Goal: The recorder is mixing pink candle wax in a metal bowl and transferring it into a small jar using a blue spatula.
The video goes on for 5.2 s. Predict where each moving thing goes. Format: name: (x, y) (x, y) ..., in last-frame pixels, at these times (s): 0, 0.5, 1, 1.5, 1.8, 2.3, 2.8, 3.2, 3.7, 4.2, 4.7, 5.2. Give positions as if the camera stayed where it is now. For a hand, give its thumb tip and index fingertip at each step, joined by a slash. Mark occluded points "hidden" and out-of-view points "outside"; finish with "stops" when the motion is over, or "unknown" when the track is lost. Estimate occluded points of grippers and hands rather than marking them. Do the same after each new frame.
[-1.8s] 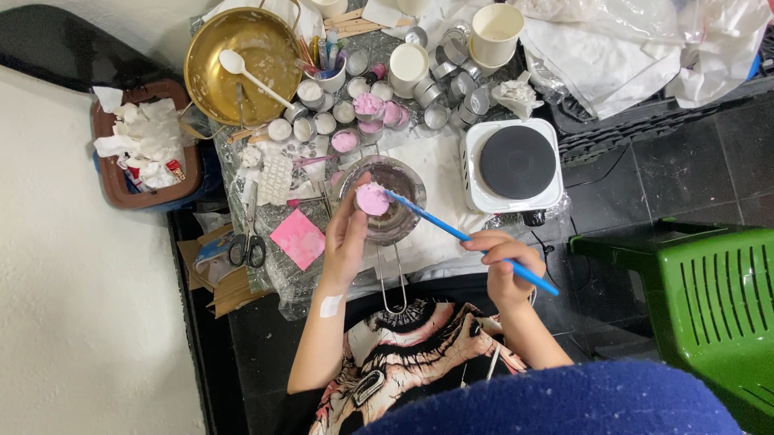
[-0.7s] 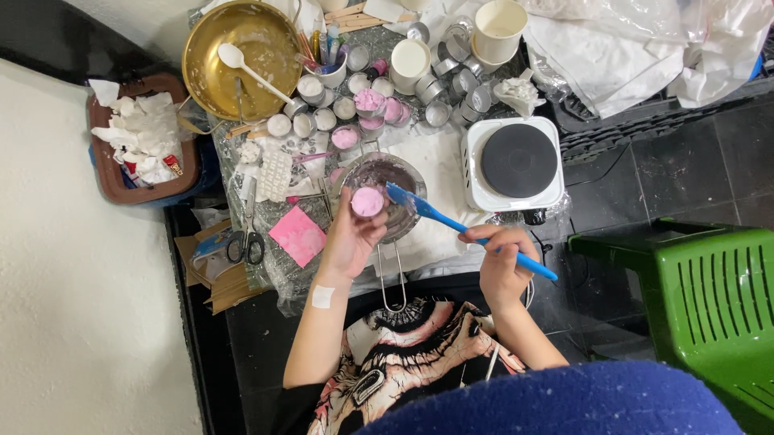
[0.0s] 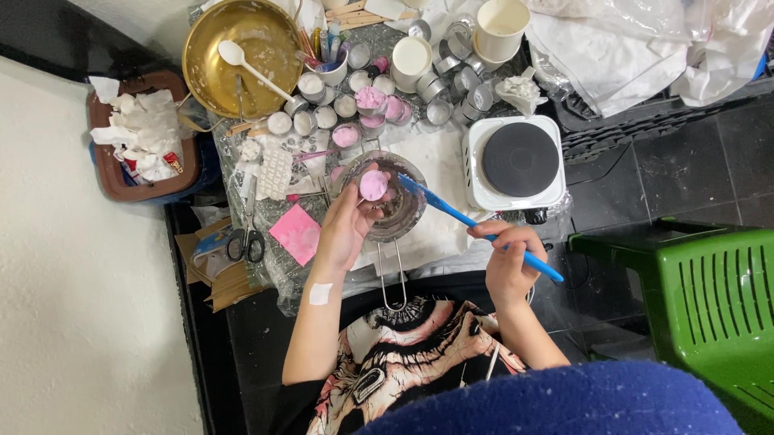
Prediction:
blue silicone spatula: (476, 227) (475, 225) (475, 224) (477, 224) (457, 225) (428, 232) (446, 229) (414, 224) stops
small tin of pink wax: (374, 186) (381, 191) (370, 193) (372, 200) (367, 193) (365, 193) (356, 193) (347, 195) (360, 195) (392, 210) (390, 211) (378, 201)
left hand: (351, 185)/(373, 168) (376, 204)/(376, 168) (362, 193)/(371, 170) (362, 191)/(376, 178) (352, 192)/(366, 170) (350, 203)/(355, 173) (359, 208)/(347, 179) (359, 209)/(328, 186) (373, 209)/(340, 180) (399, 226)/(374, 192) (393, 231)/(380, 195) (380, 218)/(368, 188)
right hand: (520, 243)/(500, 242) (518, 239)/(499, 239) (518, 237)/(497, 238) (522, 237)/(497, 236) (488, 236)/(470, 236) (431, 239)/(424, 238) (463, 236)/(458, 238) (437, 247)/(440, 246) (447, 213)/(437, 202) (406, 226)/(402, 197) (412, 214)/(408, 205) (401, 213)/(399, 204)

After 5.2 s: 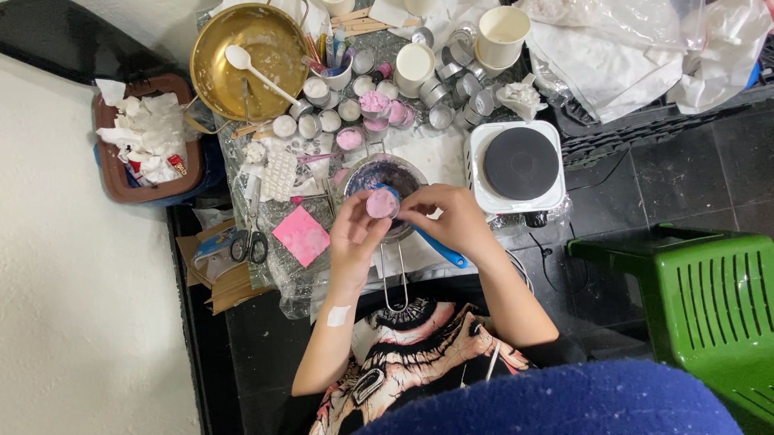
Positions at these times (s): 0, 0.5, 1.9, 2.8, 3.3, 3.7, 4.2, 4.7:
small tin of pink wax: (382, 204) (391, 210) (399, 209) (333, 139) (337, 135) (336, 143) stops
left hand: (384, 221)/(372, 192) (399, 229)/(380, 190) (395, 227)/(388, 194) (353, 231)/(371, 210) (343, 219)/(353, 202) (335, 197)/(359, 163) (349, 228)/(382, 178) (355, 238)/(371, 198)
right hand: (405, 216)/(403, 208) (406, 220)/(408, 211) (408, 226)/(393, 189) (341, 154)/(339, 124) (344, 145)/(350, 124) (393, 189)/(380, 186) (400, 202)/(398, 197) (416, 211)/(379, 194)

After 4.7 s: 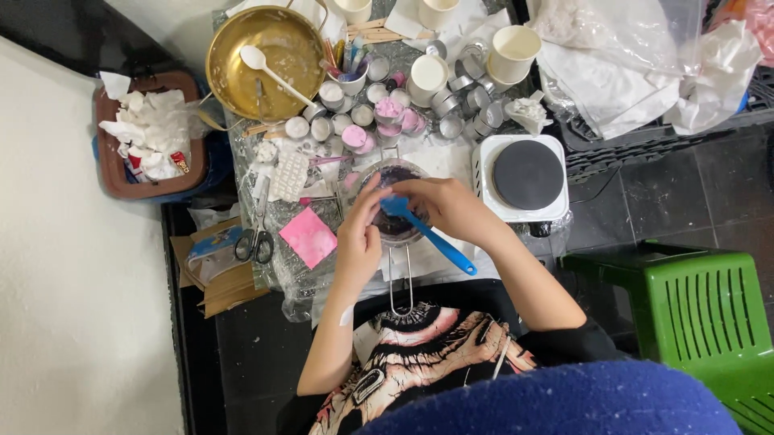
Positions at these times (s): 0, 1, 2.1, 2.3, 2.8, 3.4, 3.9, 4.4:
blue silicone spatula: (427, 232) (427, 232) (481, 214) (481, 214) (483, 219) (478, 239) (475, 247) (494, 230)
steel bowl with wire handle: (394, 203) (395, 203) (416, 216) stops
left hand: (367, 229)/(388, 189) (380, 220)/(375, 190) (429, 220)/(407, 219) (419, 216)/(408, 216) (409, 213)/(401, 205) (416, 224)/(397, 189) (421, 230)/(402, 193) (424, 228)/(406, 204)
right hand: (429, 206)/(395, 187) (473, 236)/(445, 207) (542, 206)/(508, 214) (541, 205)/(507, 214) (542, 210)/(508, 220) (519, 264)/(496, 254) (517, 266)/(490, 264) (572, 226)/(516, 233)

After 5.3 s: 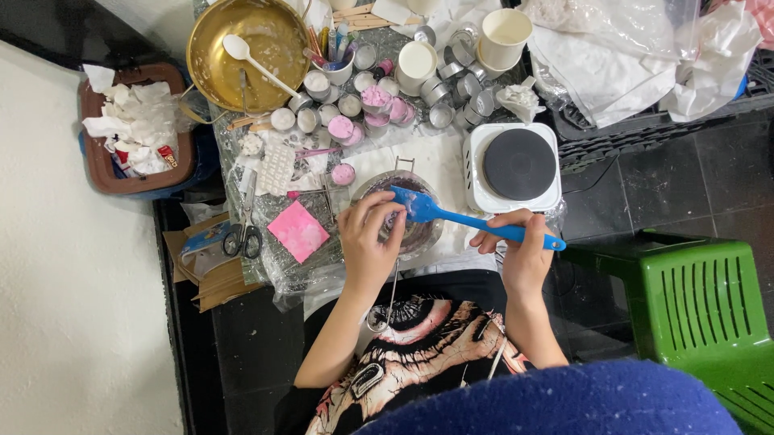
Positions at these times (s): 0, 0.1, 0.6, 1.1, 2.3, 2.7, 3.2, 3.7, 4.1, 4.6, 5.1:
blue silicone spatula: (473, 222) (473, 222) (473, 227) (481, 239) (476, 224) (457, 226) (422, 214) (417, 212) (421, 190) (317, 214) (243, 185)
steel bowl with wire handle: (398, 214) (398, 214) (398, 214) (398, 214) (398, 214) (398, 214) (398, 214) (398, 214) (398, 214) (398, 214) (359, 221)
left hand: (402, 214)/(398, 207) (404, 214)/(402, 208) (406, 218)/(402, 209) (383, 222)/(371, 220) (386, 220)/(377, 226) (381, 220)/(370, 225) (352, 216)/(345, 211) (351, 210)/(339, 196) (360, 219)/(361, 210) (325, 226)/(332, 210) (259, 191)/(247, 171)
right hand: (543, 216)/(495, 228) (541, 217)/(492, 228) (536, 222)/(491, 235) (530, 245)/(494, 243) (513, 251)/(496, 245) (493, 238)/(482, 234) (446, 235)/(437, 224) (442, 231)/(437, 219) (461, 216)/(456, 204) (398, 266)/(396, 263) (376, 269)/(362, 248)

